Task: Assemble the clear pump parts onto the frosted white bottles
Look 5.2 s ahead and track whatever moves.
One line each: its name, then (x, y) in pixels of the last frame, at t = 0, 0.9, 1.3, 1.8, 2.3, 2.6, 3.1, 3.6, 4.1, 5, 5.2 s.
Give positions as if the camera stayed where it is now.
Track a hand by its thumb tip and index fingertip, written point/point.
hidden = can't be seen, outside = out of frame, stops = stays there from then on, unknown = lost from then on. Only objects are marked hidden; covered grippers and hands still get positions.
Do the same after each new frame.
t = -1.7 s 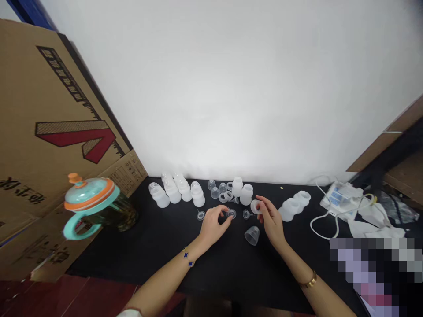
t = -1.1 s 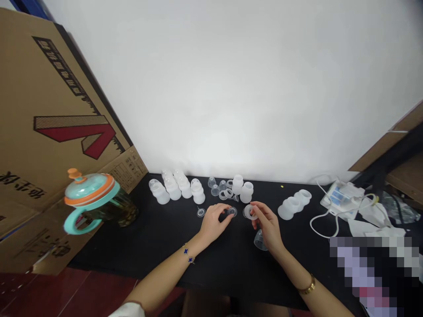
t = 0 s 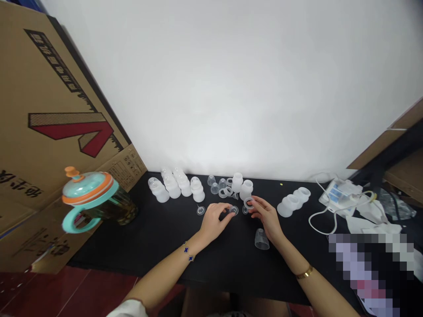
frosted white screw ring: (249, 203) (248, 206) (243, 211) (239, 215) (237, 213) (237, 213) (239, 214) (240, 217) (237, 221) stops
clear silicone nipple: (233, 210) (231, 211) (234, 215) (234, 216) (239, 213) (239, 213) (240, 214) (241, 217) (237, 220) stops
left hand: (233, 213)/(233, 207) (232, 213)/(234, 207) (237, 219)/(237, 213) (240, 222)/(240, 215) (239, 219)/(239, 213) (239, 220)/(238, 212) (237, 218)/(234, 209) (239, 224)/(237, 210) (243, 230)/(242, 214) stops
right hand: (253, 201)/(251, 197) (252, 202)/(247, 201) (247, 207)/(242, 204) (243, 212)/(237, 209) (244, 214)/(239, 210) (243, 215)/(239, 215) (245, 214)/(242, 214) (243, 215)/(241, 216) (241, 220)/(237, 220) stops

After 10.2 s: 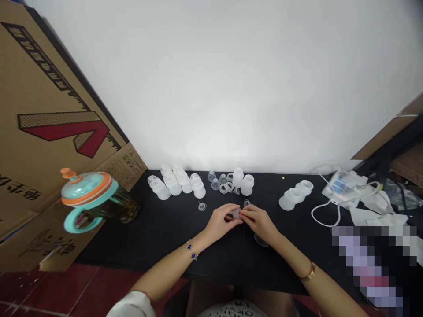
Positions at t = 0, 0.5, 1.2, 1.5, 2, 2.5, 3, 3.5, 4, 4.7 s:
left hand: (242, 222)/(241, 208) (243, 223)/(243, 209) (243, 222)/(243, 209) (242, 222)/(241, 208) (244, 221)/(241, 207) (243, 219)/(241, 206) (242, 218)/(240, 206) (242, 220)/(239, 206) (242, 220)/(241, 206) (238, 210)/(237, 212)
right hand: (241, 214)/(236, 216) (241, 215)/(237, 218) (243, 214)/(238, 217) (244, 214)/(241, 217) (245, 213)/(242, 216) (245, 214)/(241, 215) (245, 213)/(241, 214) (243, 213)/(240, 214) (245, 208)/(242, 210) (246, 207)/(241, 204)

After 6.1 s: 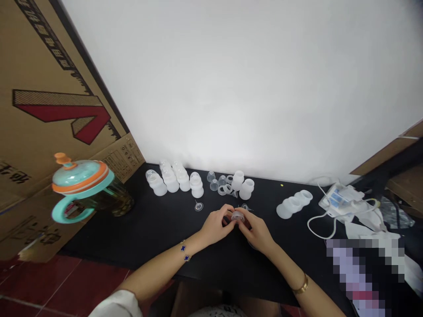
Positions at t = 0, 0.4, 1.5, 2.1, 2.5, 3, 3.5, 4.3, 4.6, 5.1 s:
right hand: (239, 221)/(234, 211) (239, 221)/(234, 211) (239, 221)/(237, 222) (239, 220)/(240, 223) (239, 218)/(240, 223) (240, 217)/(242, 224) (240, 217)/(244, 225) (240, 217)/(244, 225) (240, 217)/(244, 226) (239, 217)/(240, 222)

